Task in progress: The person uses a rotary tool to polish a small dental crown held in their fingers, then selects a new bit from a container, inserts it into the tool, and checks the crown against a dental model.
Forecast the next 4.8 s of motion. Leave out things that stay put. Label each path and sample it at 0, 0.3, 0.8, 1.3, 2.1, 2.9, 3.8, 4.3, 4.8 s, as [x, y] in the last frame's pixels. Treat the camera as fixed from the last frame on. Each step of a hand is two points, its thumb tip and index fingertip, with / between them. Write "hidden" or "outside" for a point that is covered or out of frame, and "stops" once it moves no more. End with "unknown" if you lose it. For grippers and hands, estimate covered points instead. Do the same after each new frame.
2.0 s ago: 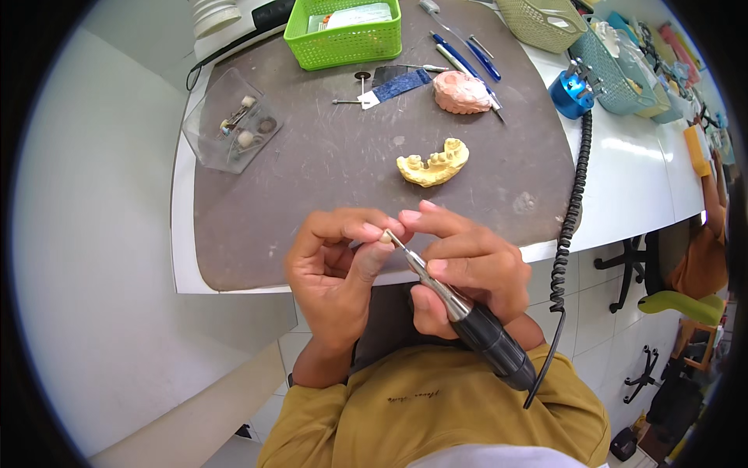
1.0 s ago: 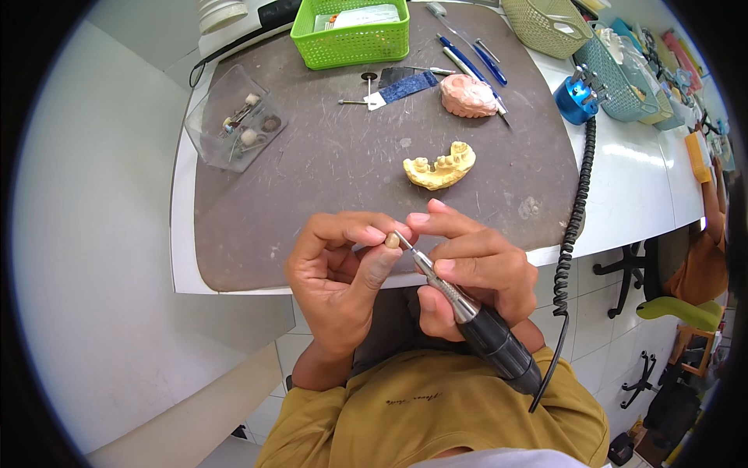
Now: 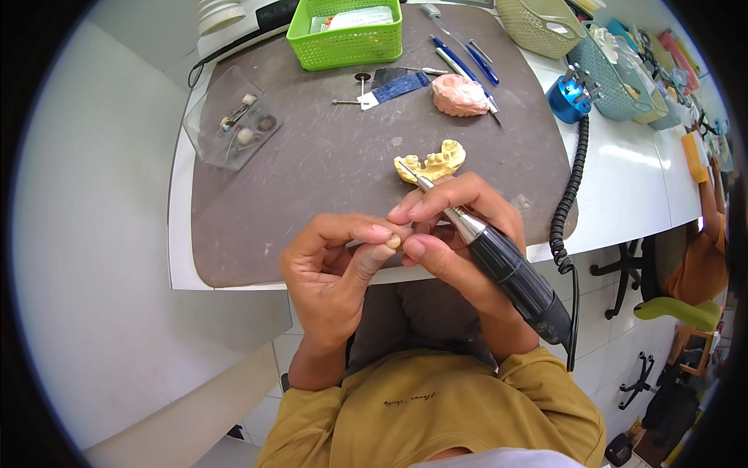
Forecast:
black and silver rotary handpiece: [497, 257] [495, 259] [490, 261] [492, 263] [486, 267] [485, 269] [484, 268] [574, 262] [532, 259]
small dental crown: [394, 242] [397, 243] [395, 247] [393, 251] [391, 247] [389, 244] [384, 240] [356, 205] [334, 179]
thin metal bur bit: [408, 168] [408, 168] [404, 174] [406, 172] [404, 168] [392, 182] [392, 181] [470, 333] [592, 335]
left hand: [383, 242]/[374, 233] [388, 245]/[381, 233] [390, 249]/[382, 238] [389, 252]/[374, 247] [385, 251]/[370, 246] [388, 252]/[366, 241] [392, 254]/[364, 233] [326, 182]/[319, 171] [517, 276]/[555, 247]
right hand: [409, 241]/[409, 206] [404, 246]/[409, 209] [397, 246]/[405, 216] [402, 250]/[409, 215] [390, 244]/[409, 200] [401, 245]/[398, 213] [399, 243]/[396, 209] [501, 284]/[483, 260] [535, 299]/[539, 237]

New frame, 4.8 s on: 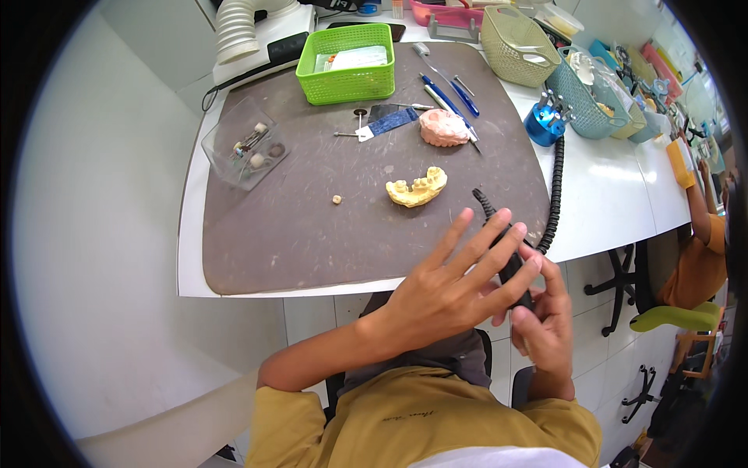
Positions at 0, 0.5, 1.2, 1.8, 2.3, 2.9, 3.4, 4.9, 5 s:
black and silver rotary handpiece: [512, 267] [584, 256] [495, 239] [432, 171] [459, 190] [475, 212] [474, 217] [482, 228] [481, 228]
thin metal bur bit: [566, 321] [685, 282] [540, 143] [407, 91] [364, 83] [349, 184] stops
clear plastic container of bits: [247, 145] [247, 145] [247, 145] [247, 145] [247, 145] [247, 145] [261, 144] [327, 110] [327, 110]
left hand: [499, 283]/[531, 253] [544, 270]/[566, 225] [480, 286]/[485, 266] [462, 209]/[450, 188] [465, 225]/[458, 194] [473, 246]/[465, 220] [470, 251]/[464, 215] [473, 266]/[467, 235] [473, 266]/[466, 235]
right hand: [517, 303]/[519, 249] [617, 292]/[583, 225] [494, 258]/[474, 235] [416, 90]/[406, 129] [379, 62]/[382, 83] [306, 86]/[302, 72] [278, 92]/[280, 89] [367, 67]/[355, 59] [367, 67]/[355, 59]

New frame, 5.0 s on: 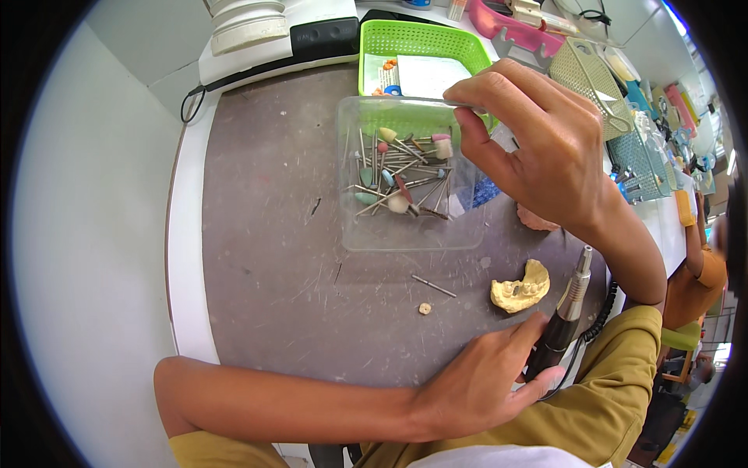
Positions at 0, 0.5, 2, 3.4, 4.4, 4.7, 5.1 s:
right hand: [472, 110]/[465, 96] [483, 102]/[454, 72] [452, 189]/[427, 177] [416, 157]/[403, 143] [429, 139]/[429, 123] [457, 123]/[455, 110] [448, 158]/[436, 157]

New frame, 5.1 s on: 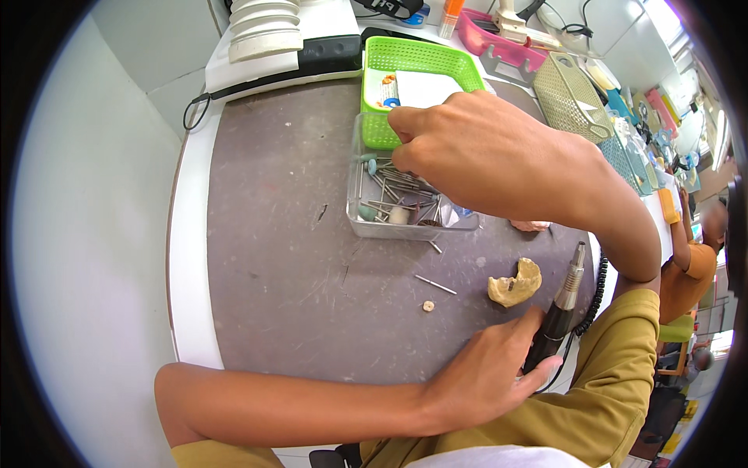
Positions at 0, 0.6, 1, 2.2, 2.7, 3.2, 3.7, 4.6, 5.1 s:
clear plastic container of bits: [409, 179] [409, 179] [409, 179] [388, 180] [395, 162] stops
right hand: [444, 167]/[433, 166] [446, 170]/[445, 165] [456, 142]/[474, 118] [429, 130]/[417, 90] [394, 115]/[350, 94] [395, 122]/[368, 90] [410, 111]/[383, 91] [410, 109]/[392, 100] [410, 109]/[388, 88]

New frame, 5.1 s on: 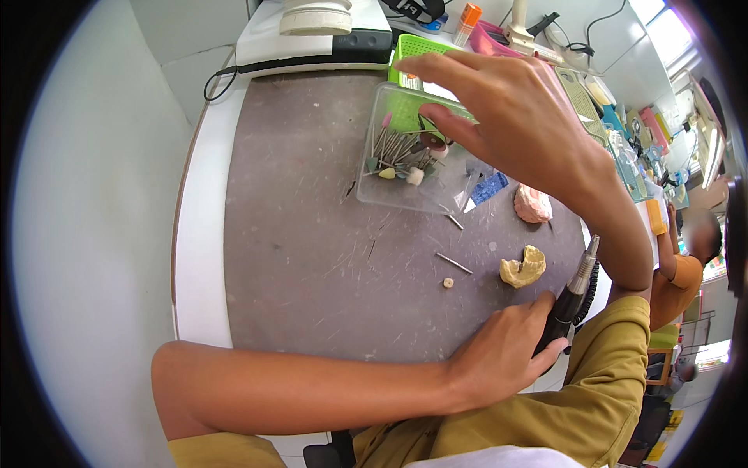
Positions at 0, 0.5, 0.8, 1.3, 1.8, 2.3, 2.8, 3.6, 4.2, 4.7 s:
right hand: [443, 100]/[426, 78] [443, 144]/[436, 135] [456, 141]/[436, 132] [442, 140]/[430, 132] [442, 143]/[432, 133] [449, 145]/[447, 142] [436, 147]/[425, 136] [435, 145]/[429, 145] [425, 153]/[417, 155] [424, 150]/[418, 153]

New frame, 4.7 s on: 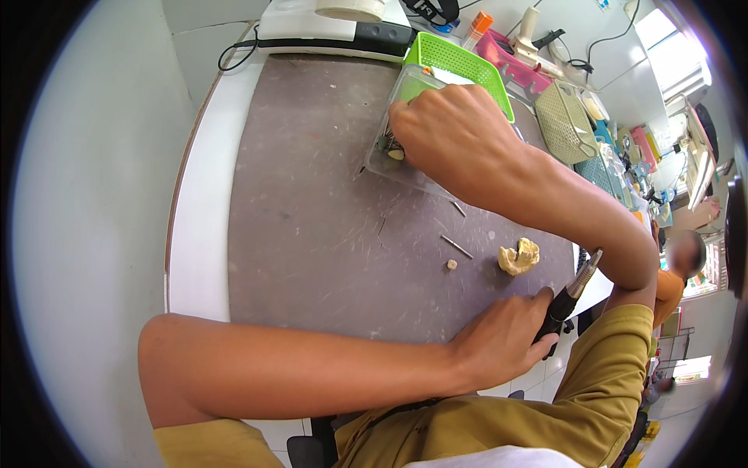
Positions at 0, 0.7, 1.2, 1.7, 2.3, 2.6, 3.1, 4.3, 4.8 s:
black and silver rotary handpiece: [562, 305] [548, 301] [538, 280] [515, 274] [516, 278] [518, 270] [523, 269] stops
thin fine-tipped metal bur bit: hidden hidden [550, 141] [562, 183] [565, 200] [553, 192] stops
left hand: [549, 335]/[537, 312] [542, 333]/[536, 306] [546, 322]/[536, 295] [522, 321]/[515, 296] [523, 324]/[514, 300] [528, 317]/[517, 294] stops
right hand: [434, 140]/[429, 142] [446, 146]/[451, 128] [559, 164]/[559, 148] [582, 164]/[559, 161] [578, 179]/[557, 179] [565, 184]/[543, 172] [555, 187]/[537, 171] [559, 184]/[537, 195] [559, 187]/[539, 195]

